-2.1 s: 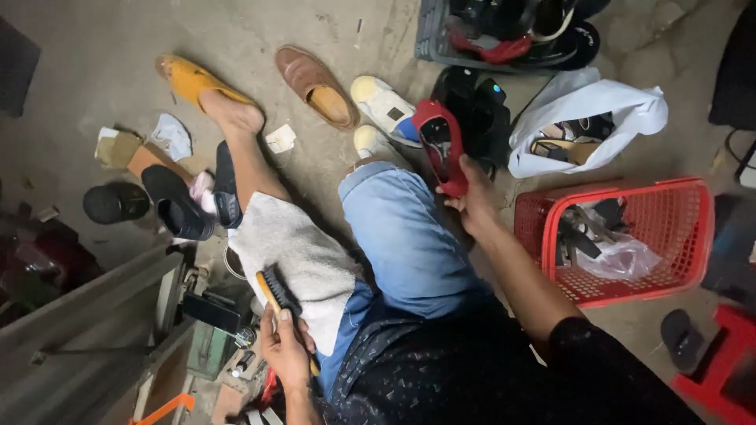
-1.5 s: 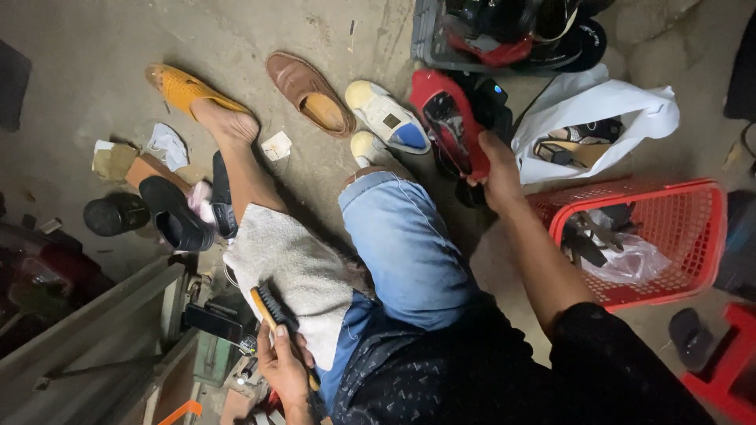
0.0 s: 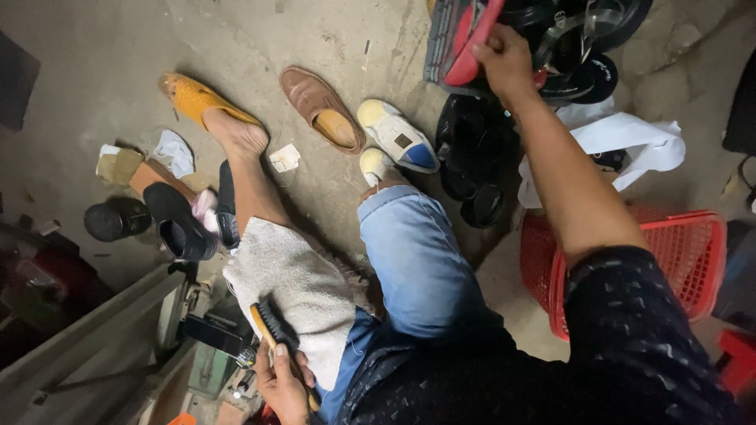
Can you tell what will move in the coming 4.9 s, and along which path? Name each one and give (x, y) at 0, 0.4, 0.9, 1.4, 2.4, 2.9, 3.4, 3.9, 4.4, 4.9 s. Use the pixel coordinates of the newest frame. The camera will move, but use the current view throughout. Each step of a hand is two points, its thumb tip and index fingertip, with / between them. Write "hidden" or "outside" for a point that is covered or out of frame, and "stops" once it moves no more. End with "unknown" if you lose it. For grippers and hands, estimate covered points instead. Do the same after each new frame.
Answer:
red flat shoe: (537, 78) (537, 78) (537, 78) (508, 104) (338, 312) (260, 353) (260, 397) outside outside (200, 411)
wooden shoe brush: (272, 333) (272, 339) (271, 348) (272, 356) (276, 375) (304, 413) outside outside (219, 417) (234, 320)
left hand: (279, 347)/(271, 336) (278, 348)/(273, 337) (280, 348)/(281, 338) (279, 348)/(281, 339) (281, 356)/(289, 351) (323, 385)/(293, 359) (265, 377)/(243, 365) (247, 382)/(231, 365) (261, 376)/(242, 384) (268, 299)/(281, 297)
right hand: (478, 46)/(478, 34) (507, 97)/(499, 71) (504, 103)/(513, 74) (519, 83)/(531, 69) (379, 260)/(363, 220) (325, 350)/(289, 327) (329, 360)/(302, 345) (333, 361)/(312, 354) (332, 329)/(318, 306) (328, 328)/(319, 305)

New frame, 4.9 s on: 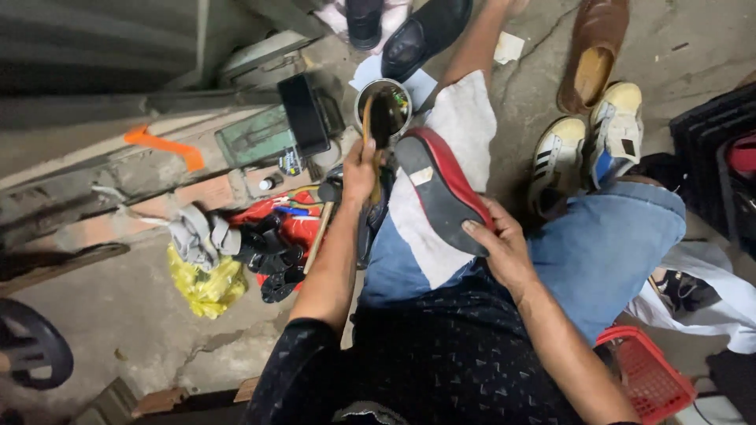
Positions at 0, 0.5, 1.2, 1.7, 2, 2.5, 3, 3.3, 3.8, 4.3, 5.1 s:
red flat shoe: (444, 190) (438, 185) (433, 185) (425, 194) (427, 203) (440, 191) (422, 176) (429, 141) (431, 140) (440, 157) (460, 249)
wooden shoe brush: (372, 128) (383, 106) stops
black rubber mallet: (332, 192) (332, 192) (328, 201) (333, 207) (377, 203) (387, 206) (387, 201) (393, 181) (385, 185) (408, 194) (423, 282)
left hand: (372, 138)/(378, 148) (348, 180)/(343, 182) (338, 221)/(317, 220) (338, 227)/(346, 235) (385, 230)/(381, 239) (381, 239)/(379, 246) (389, 229)/(383, 236) (385, 213)/(383, 223) (378, 221)/(380, 225) (402, 226)/(401, 221) (414, 321)/(418, 296)
right hand: (466, 222)/(468, 195) (466, 214)/(467, 194) (461, 216)/(464, 195) (437, 214)/(454, 172) (439, 217)/(445, 182) (459, 210)/(462, 179) (433, 196)/(443, 169) (444, 160)/(451, 137) (442, 157)/(451, 141) (447, 180)/(461, 157) (445, 276)/(481, 186)

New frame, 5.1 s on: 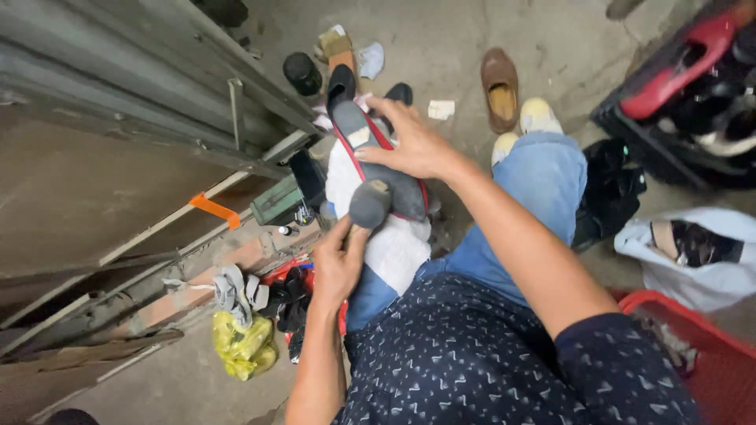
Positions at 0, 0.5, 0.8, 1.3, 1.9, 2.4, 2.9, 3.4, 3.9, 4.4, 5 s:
red flat shoe: (378, 159) (382, 145) (398, 141) (402, 140) (393, 136) (419, 155) (415, 166) (400, 151) (387, 146) (380, 150) (379, 164)
black rubber mallet: (370, 204) (331, 170) (333, 156) (348, 171) (343, 168) (352, 172) (331, 155) (338, 155) (345, 160) (372, 170) (362, 191)
left hand: (366, 229)/(365, 210) (329, 195)/(333, 186) (336, 180)/(340, 177) (347, 196)/(349, 206) (346, 191)/(349, 196) (355, 191)/(359, 197) (334, 179)/(341, 191) (341, 179)/(345, 189) (348, 185)/(351, 193) (370, 195)/(366, 211) (363, 212)/(364, 227)
right hand: (358, 158)/(365, 103) (363, 112)/(379, 111) (388, 107)/(406, 103) (399, 104)/(414, 102) (390, 96)/(408, 83) (449, 126)/(473, 121) (436, 180)/(453, 157) (411, 172)/(437, 139) (394, 168)/(415, 137) (402, 188)/(413, 151) (404, 198)/(406, 182)

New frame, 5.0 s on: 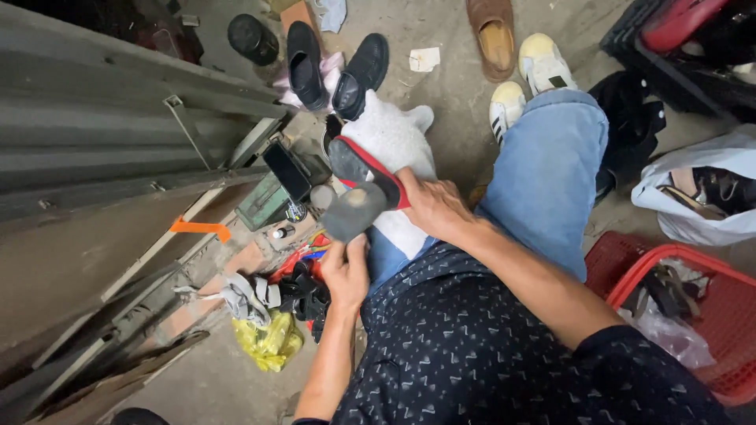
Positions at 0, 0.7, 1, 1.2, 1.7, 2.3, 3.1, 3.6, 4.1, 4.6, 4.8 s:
red flat shoe: (366, 170) (364, 172) (367, 170) (368, 173) (382, 179) (399, 184) (408, 183) (411, 177) (379, 163) (373, 156) (376, 157)
black rubber mallet: (353, 211) (383, 206) (390, 200) (391, 196) (368, 178) (348, 156) (304, 160) (298, 173) (299, 178) (319, 173) (347, 168)
left hand: (360, 235)/(364, 252) (380, 236)/(382, 246) (381, 230)/(386, 235) (385, 226)/(383, 211) (369, 205)/(370, 200) (348, 184)/(341, 170) (312, 185)/(322, 185) (306, 198)/(315, 195) (311, 200)/(317, 192) (329, 206)/(332, 199) (353, 194)/(353, 186)
right hand: (401, 204)/(400, 185) (417, 207)/(413, 181) (423, 206)/(419, 179) (427, 205)/(424, 176) (433, 204)/(430, 184) (458, 213)/(457, 184) (466, 211)/(468, 182) (465, 210)/(468, 181) (433, 196)/(432, 170) (419, 186)/(419, 164) (420, 185)/(422, 163)

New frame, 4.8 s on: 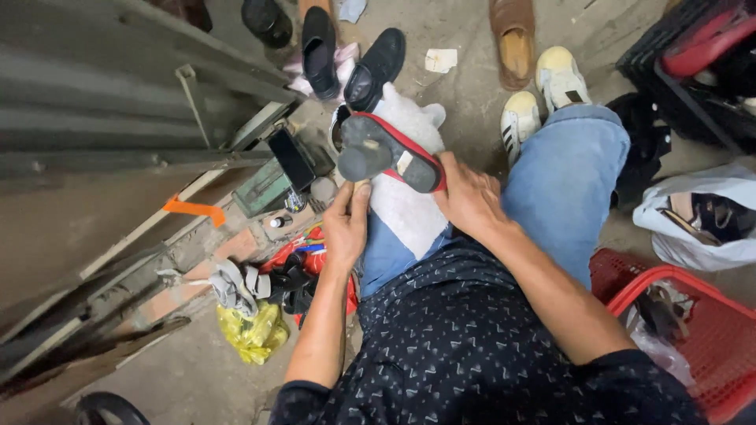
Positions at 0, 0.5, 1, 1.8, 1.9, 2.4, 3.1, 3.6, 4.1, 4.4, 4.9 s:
red flat shoe: (393, 151) (387, 144) (385, 139) (387, 135) (391, 136) (388, 119) (401, 125) (417, 115) (428, 119) (420, 115) (425, 120)
black rubber mallet: (363, 159) (346, 160) (354, 175) (398, 194) (400, 196) (316, 209) (364, 205) (317, 202) (371, 191) (353, 190) (383, 196)
left hand: (367, 186)/(367, 178) (350, 191)/(353, 197) (357, 203)/(369, 212) (389, 223)/(390, 206) (391, 223)/(390, 204) (329, 240)/(336, 251) (365, 235)/(365, 246) (332, 236)/(337, 249) (365, 222)/(360, 236) (352, 222)/(347, 241) (375, 224)/(373, 230)
right hand: (436, 184)/(439, 162) (411, 191)/(424, 150) (416, 196)/(423, 153) (435, 190)/(425, 166) (422, 146)/(429, 140) (374, 121)/(387, 121) (394, 125)/(406, 131) (407, 108)/(411, 115) (419, 120)/(424, 121) (420, 109)/(418, 115) (427, 127)/(432, 133)

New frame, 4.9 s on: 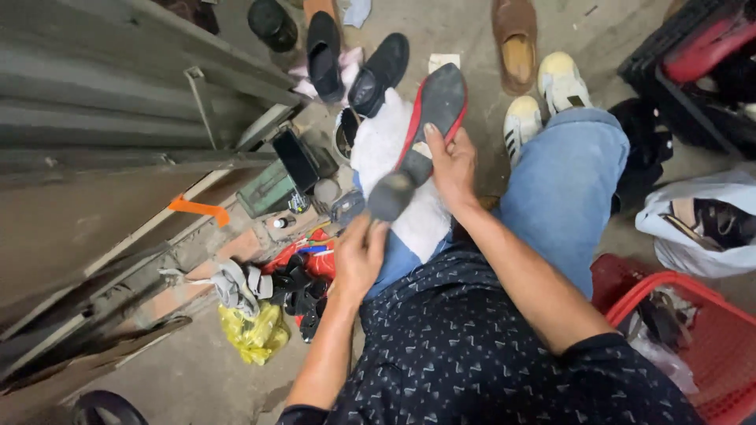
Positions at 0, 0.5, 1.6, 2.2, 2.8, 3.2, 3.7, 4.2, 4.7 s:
red flat shoe: (432, 122) (428, 123) (423, 179) (420, 174) (423, 163) (421, 164) (413, 155) (413, 147) (415, 145)
black rubber mallet: (391, 195) (370, 191) (332, 162) (354, 163) (354, 157) (368, 161) (365, 158) (371, 173) (388, 196)
left hand: (382, 222)/(380, 229) (367, 220)/(359, 207) (338, 194)/(341, 183) (358, 191)/(346, 177) (357, 187)/(364, 193) (367, 182)/(365, 176) (362, 179)/(368, 169) (371, 199)/(375, 193) (393, 220)/(392, 215)
right hand: (435, 128)/(439, 134) (416, 140)/(426, 149) (417, 180)/(436, 174) (409, 166)/(426, 171) (414, 153)/(429, 168) (417, 162)/(426, 156) (414, 142)/(417, 126) (415, 137)/(420, 124) (419, 135)/(423, 125)

